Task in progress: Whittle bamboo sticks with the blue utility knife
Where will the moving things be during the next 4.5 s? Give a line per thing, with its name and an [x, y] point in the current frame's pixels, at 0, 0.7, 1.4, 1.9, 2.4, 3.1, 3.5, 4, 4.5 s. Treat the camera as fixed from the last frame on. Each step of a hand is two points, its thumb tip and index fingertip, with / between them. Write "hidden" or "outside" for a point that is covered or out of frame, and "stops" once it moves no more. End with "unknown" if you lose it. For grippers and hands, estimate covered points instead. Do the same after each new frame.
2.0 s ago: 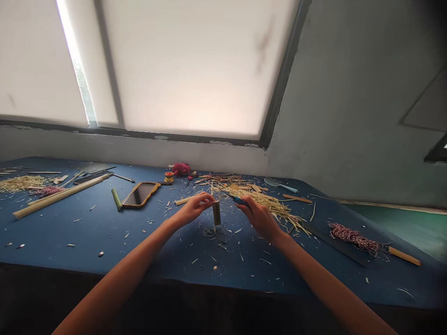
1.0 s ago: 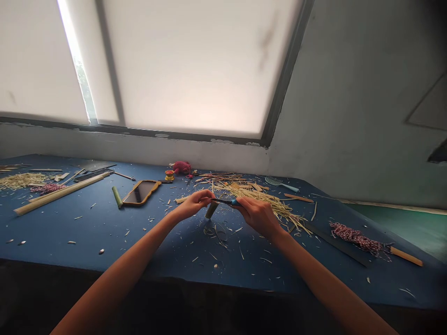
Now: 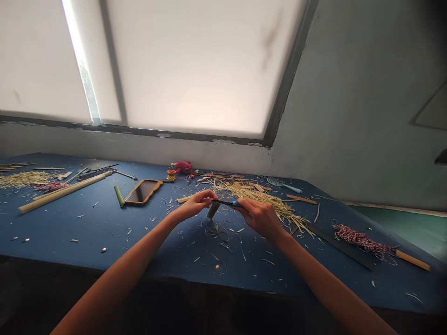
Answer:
blue utility knife: [235, 205] [233, 200] [224, 193] [221, 193] [225, 194] [252, 195] [250, 192] [242, 194] [229, 198]
short green bamboo piece: [213, 210] [212, 209] [211, 210] [212, 211] [233, 226] [234, 223] [224, 201] [216, 213] [209, 206]
left hand: [216, 200]/[218, 201] [216, 197]/[217, 195] [206, 196]/[209, 201] [208, 200]/[209, 203] [213, 198]/[214, 201] [225, 219]/[225, 218] [216, 198]/[216, 195] [217, 208]/[218, 200] [210, 199]/[210, 195]
right hand: [237, 209]/[237, 204] [235, 205]/[237, 205] [232, 193]/[237, 196] [228, 189]/[233, 193] [235, 190]/[236, 193] [254, 194]/[260, 196] [254, 190]/[254, 192] [244, 197]/[245, 197] [230, 201]/[232, 202]

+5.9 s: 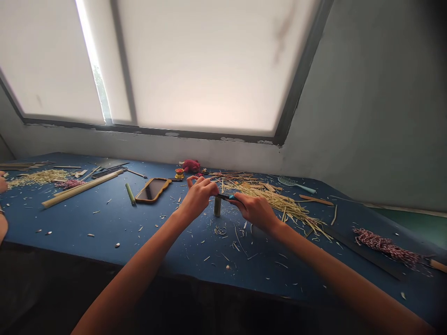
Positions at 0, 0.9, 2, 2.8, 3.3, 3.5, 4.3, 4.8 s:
blue utility knife: [232, 198] [228, 193] [228, 203] [228, 213] [231, 204] [230, 199] stops
left hand: [213, 189]/[217, 194] [210, 196]/[214, 196] [206, 203]/[212, 204] [219, 208]/[219, 194] [223, 194]/[225, 199] [222, 193]/[224, 199] [219, 189]/[223, 197] [220, 189]/[221, 191]
right hand: [233, 202]/[236, 203] [234, 192]/[236, 193] [229, 204]/[234, 204] [230, 215]/[234, 216] [233, 207]/[237, 207] [234, 201]/[238, 203] [234, 198]/[240, 200] [232, 201]/[236, 202]

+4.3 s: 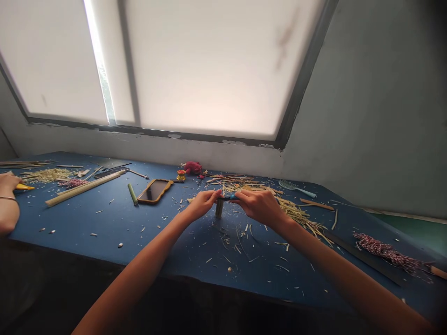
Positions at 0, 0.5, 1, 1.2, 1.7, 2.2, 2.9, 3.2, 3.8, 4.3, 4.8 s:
blue utility knife: [233, 197] [233, 200] [231, 209] [233, 201] [233, 191] [234, 191] [235, 190] [234, 189] [234, 188] [236, 194] [234, 199]
left hand: [221, 191]/[225, 199] [222, 192]/[223, 194] [221, 199]/[221, 203] [214, 185]/[214, 187] [222, 210]/[217, 209] [224, 216]/[216, 212] [181, 184]/[166, 183] [216, 197]/[215, 190] [225, 203]/[222, 199] [221, 196]/[225, 196] [221, 197]/[224, 198]
right hand: [236, 200]/[241, 202] [234, 203]/[238, 205] [232, 211]/[234, 212] [236, 203]/[239, 206] [222, 196]/[230, 194] unknown

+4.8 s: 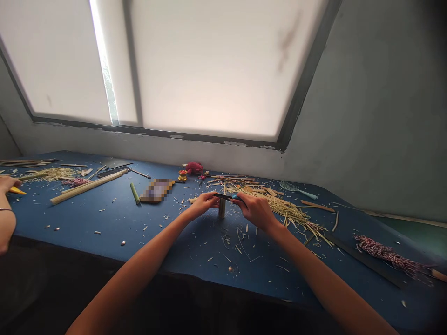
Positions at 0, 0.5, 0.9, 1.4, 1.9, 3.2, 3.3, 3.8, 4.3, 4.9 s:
blue utility knife: [235, 199] [235, 199] [235, 199] [233, 204] [247, 191] [241, 195] [240, 196] stops
left hand: [223, 198]/[225, 198] [221, 195]/[223, 196] [221, 193]/[221, 194] [217, 201]/[218, 205] [237, 207]/[230, 205] [229, 205]/[232, 199] [229, 206]/[232, 199] [224, 187]/[224, 186] [226, 192]/[228, 195] [228, 195]/[226, 197]
right hand: [234, 201]/[239, 203] [234, 201]/[239, 204] [235, 200]/[240, 203] [232, 206]/[236, 208] [247, 189]/[249, 198] [242, 198]/[246, 201] [242, 198]/[246, 201] [242, 199]/[246, 202] [242, 201]/[247, 203] [240, 202]/[244, 203]

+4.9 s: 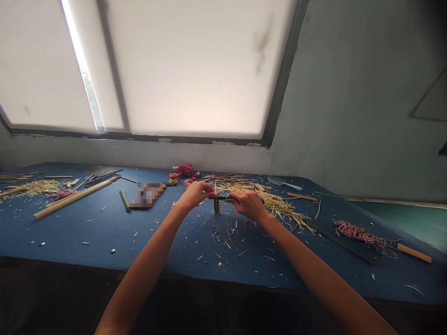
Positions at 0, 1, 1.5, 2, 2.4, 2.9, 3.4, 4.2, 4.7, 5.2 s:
blue utility knife: [228, 197] [227, 199] [227, 200] [226, 211] [227, 212] [225, 212] [227, 202] [225, 201] [225, 202] [222, 211]
left hand: [216, 194]/[214, 196] [209, 199]/[214, 201] [207, 201]/[213, 203] [206, 208]/[212, 210] [214, 212]/[216, 204] [221, 202]/[223, 201] [220, 195]/[220, 198] [209, 197]/[208, 198] [205, 199]/[208, 203] [213, 204]/[210, 199]
right hand: [228, 200]/[232, 201] [228, 201]/[233, 203] [228, 203]/[233, 204] [228, 208]/[231, 209] [228, 211]/[231, 212] [228, 210]/[231, 211] [226, 203]/[230, 204] [224, 201]/[228, 203] [223, 204]/[228, 206] [223, 211]/[223, 210]

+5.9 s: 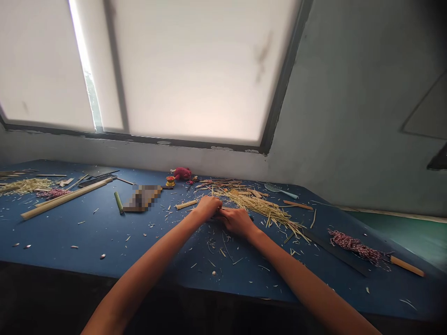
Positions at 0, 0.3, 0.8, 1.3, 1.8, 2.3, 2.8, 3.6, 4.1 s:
blue utility knife: [221, 216] [218, 217] [230, 200] [226, 203] [224, 201] [221, 202] [220, 202] [217, 200] [219, 213]
short green bamboo piece: [219, 205] [213, 195] [212, 209] [213, 210] [211, 212] [211, 212] [211, 212] [210, 212] [215, 210]
left hand: [218, 209]/[221, 211] [213, 201]/[213, 200] [210, 216]/[211, 213] [211, 217]/[211, 215] [206, 195]/[208, 185] [203, 196]/[208, 201] [200, 199]/[207, 201] [200, 204]/[206, 205] [202, 207]/[208, 210]
right hand: [220, 218]/[218, 214] [219, 217]/[223, 218] [229, 203]/[233, 204] [225, 205]/[230, 207] [224, 205]/[229, 207] [221, 206]/[227, 207] [220, 204]/[228, 206] [219, 204]/[224, 205] [220, 213]/[225, 213]

